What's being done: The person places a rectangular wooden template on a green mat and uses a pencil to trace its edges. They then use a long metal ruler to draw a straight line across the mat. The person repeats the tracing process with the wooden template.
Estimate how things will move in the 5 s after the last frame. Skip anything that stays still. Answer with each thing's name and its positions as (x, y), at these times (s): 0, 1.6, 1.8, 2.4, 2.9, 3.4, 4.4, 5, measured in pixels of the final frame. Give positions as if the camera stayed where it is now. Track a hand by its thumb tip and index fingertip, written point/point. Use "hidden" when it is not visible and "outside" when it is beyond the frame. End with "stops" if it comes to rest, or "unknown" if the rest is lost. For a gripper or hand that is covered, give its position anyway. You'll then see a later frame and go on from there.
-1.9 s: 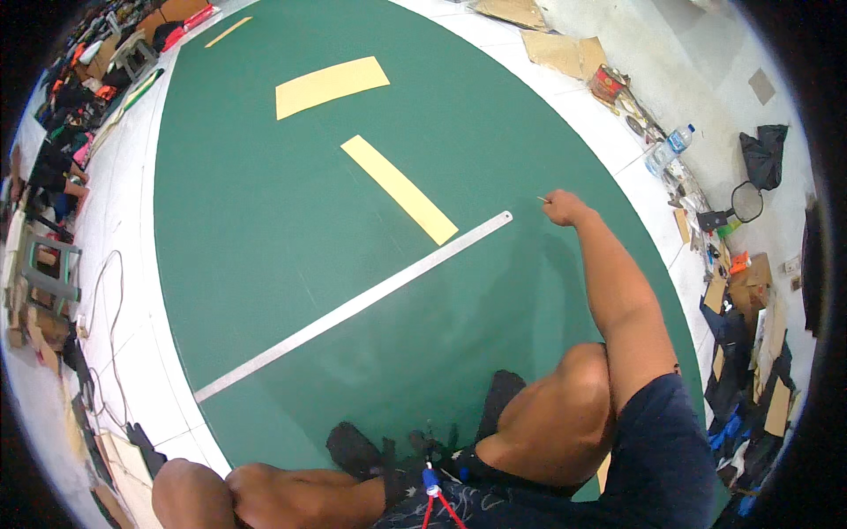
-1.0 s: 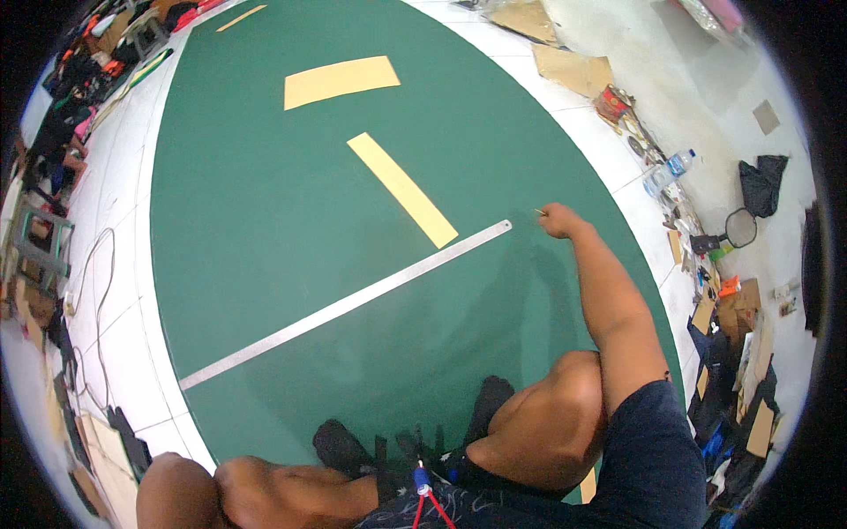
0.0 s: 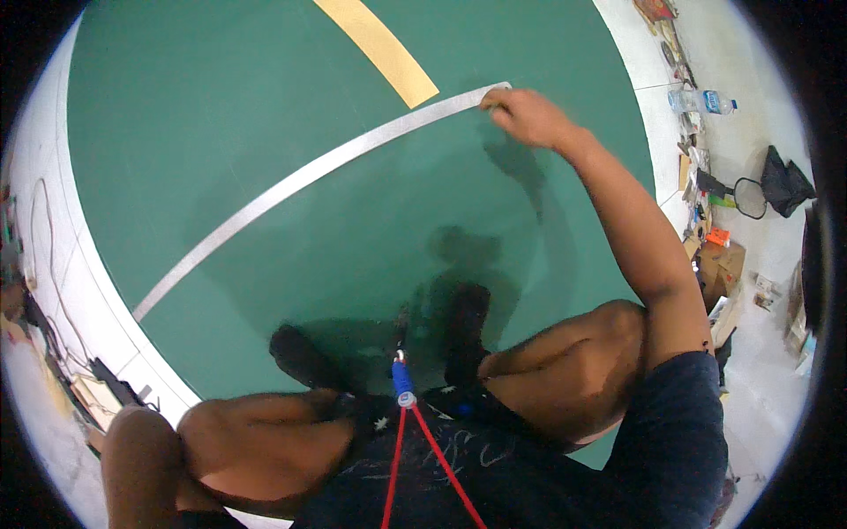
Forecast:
long metal ruler: (312, 171) (316, 399) (310, 403) (329, 387) (361, 351) (382, 343) (391, 355) (378, 383)
long narrow tan rectangular template: (380, 42) (380, 42) (380, 42) (380, 42) (380, 42) (380, 42) (336, 95) (273, 343)
small thin pencil: (487, 107) hidden hidden hidden (427, 288) (435, 322) (361, 191) (433, 323)
left hand: (322, 528)/outside (278, 394)/(256, 398) (282, 392)/(258, 397) (289, 390)/(264, 393) (282, 393)/(258, 397) (304, 405)/(277, 408) (331, 442)/(315, 442) (301, 407)/(279, 397)
right hand: (493, 114)/(485, 106) (413, 296)/(387, 285) (434, 281)/(409, 271) (460, 315)/(437, 286) (440, 298)/(423, 285) (443, 327)/(433, 319) (360, 193)/(364, 158) (428, 338)/(418, 316)

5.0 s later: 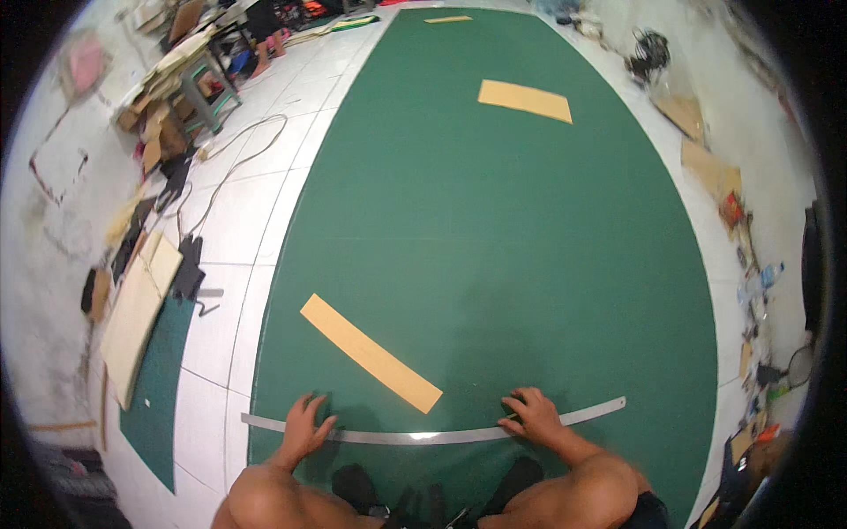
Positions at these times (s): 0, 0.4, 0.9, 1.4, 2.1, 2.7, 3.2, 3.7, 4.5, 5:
long metal ruler: (434, 438) (335, 439) stops
long narrow tan rectangular template: (368, 354) (358, 343) (309, 313) (301, 307) stops
small thin pencil: (511, 415) (545, 443) (519, 325) (328, 301) (308, 305) (308, 308) (307, 308) (309, 308) (311, 299) (281, 377)
left hand: (334, 423)/(324, 399) (395, 392)/(382, 365) (305, 362)/(305, 346) (288, 361)/(291, 348) (277, 358)/(277, 343) (291, 293)/(292, 281) (290, 294)/(291, 281) (291, 293)/(291, 280) (282, 366)/(284, 331) (285, 364)/(288, 329)
right hand: (499, 428)/(501, 404) (539, 452)/(541, 429) (512, 338)/(515, 322) (324, 305)/(327, 293) (303, 307)/(305, 286) (302, 310)/(306, 289) (302, 311)/(306, 290) (303, 310)/(307, 289) (306, 302)/(308, 280) (281, 378)/(282, 375)

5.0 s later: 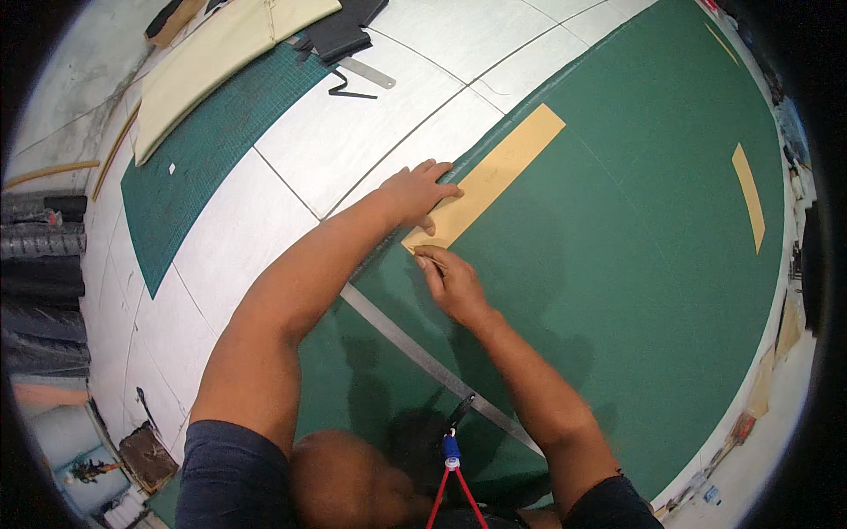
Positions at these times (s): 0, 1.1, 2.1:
long narrow tan rectangular template: (487, 176) (487, 176) (573, 305)
small thin pencil: (421, 257) (433, 265) (559, 470)
left hand: (424, 231)/(457, 193) (425, 230)/(458, 193) (518, 358)/(548, 324)
right hand: (424, 260)/(421, 253) (438, 271)/(437, 261) (547, 476)/(554, 469)

